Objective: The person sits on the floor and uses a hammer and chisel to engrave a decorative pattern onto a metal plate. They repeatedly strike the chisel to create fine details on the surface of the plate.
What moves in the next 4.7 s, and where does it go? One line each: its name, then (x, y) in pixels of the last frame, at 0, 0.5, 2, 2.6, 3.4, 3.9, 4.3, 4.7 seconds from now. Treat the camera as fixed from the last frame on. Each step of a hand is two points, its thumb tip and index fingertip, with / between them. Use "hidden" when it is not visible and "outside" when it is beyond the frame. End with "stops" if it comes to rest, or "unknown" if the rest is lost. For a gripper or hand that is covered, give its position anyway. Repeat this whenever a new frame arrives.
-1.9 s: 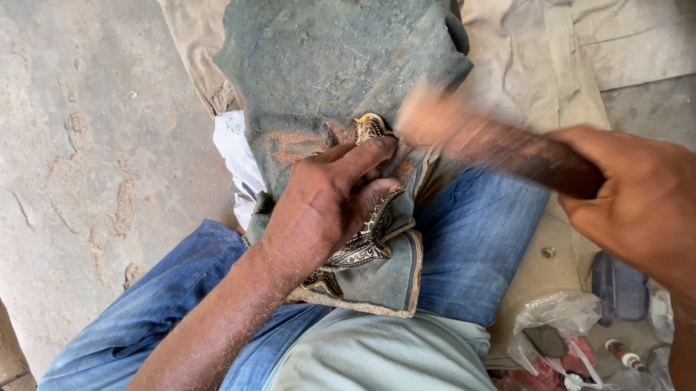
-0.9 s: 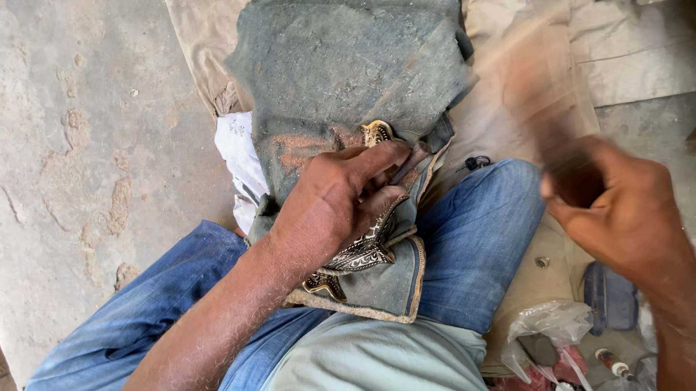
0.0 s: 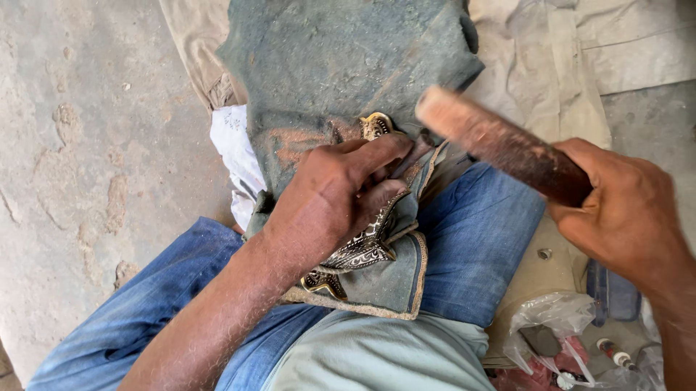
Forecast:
wooden mallet stick: (506, 148) (566, 116) (656, 192) (585, 153) (590, 163) (445, 253) hidden hidden
metal chisel: (412, 157) (414, 158) (414, 157) (424, 168) (424, 169) (301, 182) (379, 279) (383, 294)
left hand: (407, 188)/(412, 144) (409, 184)/(413, 139) (406, 191)/(408, 163) (419, 195)/(432, 152) (418, 191)/(433, 153) (325, 202)/(310, 185) (373, 298)/(381, 268) (367, 312)/(378, 287)
right hand: (546, 198)/(542, 173) (543, 193)/(537, 160) (576, 202)/(608, 166) (571, 210)/(579, 183) (560, 213)/(574, 193) (447, 269)/(456, 234) (466, 154)/(467, 126) (362, 19)/outside

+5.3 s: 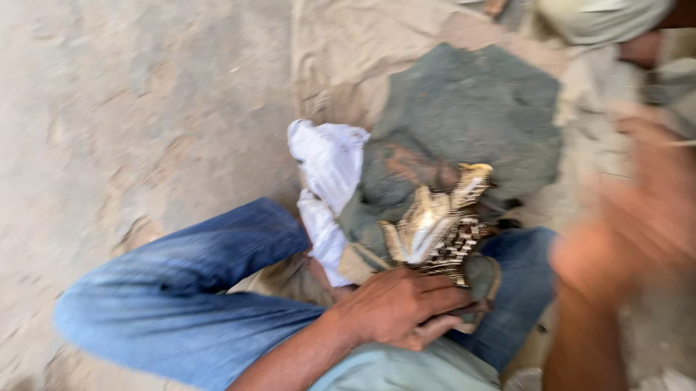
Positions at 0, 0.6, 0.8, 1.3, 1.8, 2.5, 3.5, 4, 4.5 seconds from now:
wooden mallet stick: hidden hidden hidden hidden hidden hidden (693, 271) (654, 255) (609, 247)
metal chisel: (465, 310) (479, 297) (482, 301) (483, 351) (492, 349) (462, 208) (598, 219) (593, 218) (587, 217)
left hand: (456, 327)/(468, 302) (464, 320)/(478, 291) (463, 322)/(478, 295) (451, 360)/(482, 339) (471, 356)/(486, 335) (479, 245)/(464, 233) (582, 234)/(605, 207) (579, 231)/(602, 208) (567, 234)/(598, 209)
right hand: (494, 158)/(505, 123) (437, 272)/(439, 249) (478, 279)/(480, 257) (536, 285)/(541, 264) (529, 279)/(538, 261) (463, 247)/(479, 225) (602, 299)/(627, 277) (608, 297)/(620, 272) (598, 293)/(607, 268)

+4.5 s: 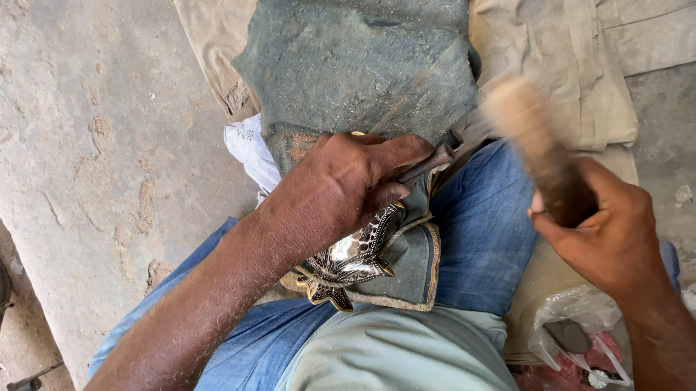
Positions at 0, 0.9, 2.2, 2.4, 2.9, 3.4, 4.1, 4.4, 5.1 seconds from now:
wooden mallet stick: (542, 154) (625, 133) (534, 216) (538, 212) (601, 150) (427, 53) (387, 60) (457, 32) (488, 84)
metal chisel: (424, 166) (427, 160) (287, 177) (295, 165) (318, 162) (311, 152) (321, 149) (318, 144) (325, 152)
left hand: (409, 194)/(432, 151) (413, 191)/(435, 144) (300, 199)/(290, 173) (309, 200)/(301, 166) (326, 195)/(315, 155) (331, 183)/(307, 142) (335, 181)/(316, 143) (334, 178)/(314, 135) (338, 184)/(318, 143)
right hand: (540, 216)/(544, 182) (537, 201)/(546, 167) (502, 237)/(516, 208) (503, 238)/(515, 210) (535, 229)/(564, 169) (499, 128)/(469, 37) (462, 125)/(406, 48) (502, 111)/(470, 39) (550, 129)/(536, 76)

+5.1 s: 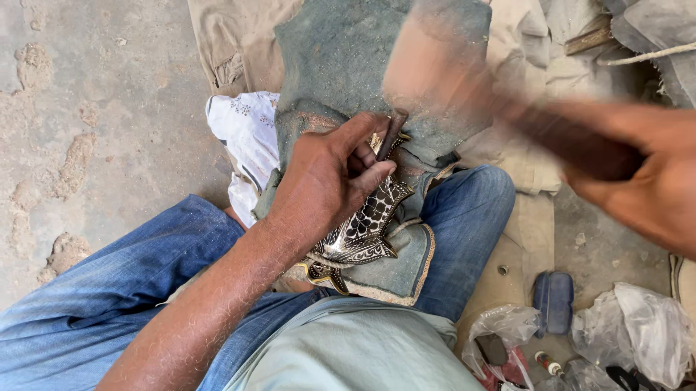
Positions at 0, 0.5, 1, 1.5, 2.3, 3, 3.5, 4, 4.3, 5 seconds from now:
wooden mallet stick: (522, 117) (633, 112) (576, 111) (641, 166) (544, 181) (626, 183) (606, 171) (615, 226) (569, 189) (565, 173)
metal chisel: (390, 136) (397, 136) (403, 133) (417, 141) (426, 162) (431, 165) (430, 166) (433, 161) stops
left hand: (392, 168)/(387, 125) (394, 169)/(394, 120) (397, 167)/(401, 121) (406, 177)/(410, 134) (412, 194)/(431, 151) (417, 191)/(441, 152) (416, 190)/(437, 152) (414, 188)/(436, 148) (414, 193)/(438, 149) (413, 187)/(432, 146)
right hand: (560, 162)/(561, 121) (556, 164)/(573, 133) (552, 186)/(561, 151) (579, 191)/(608, 137) (529, 253)/(552, 181) (546, 240)/(566, 208) (538, 244)/(555, 212) (551, 228)/(592, 183) (540, 234)/(568, 182) (535, 227)/(559, 193)

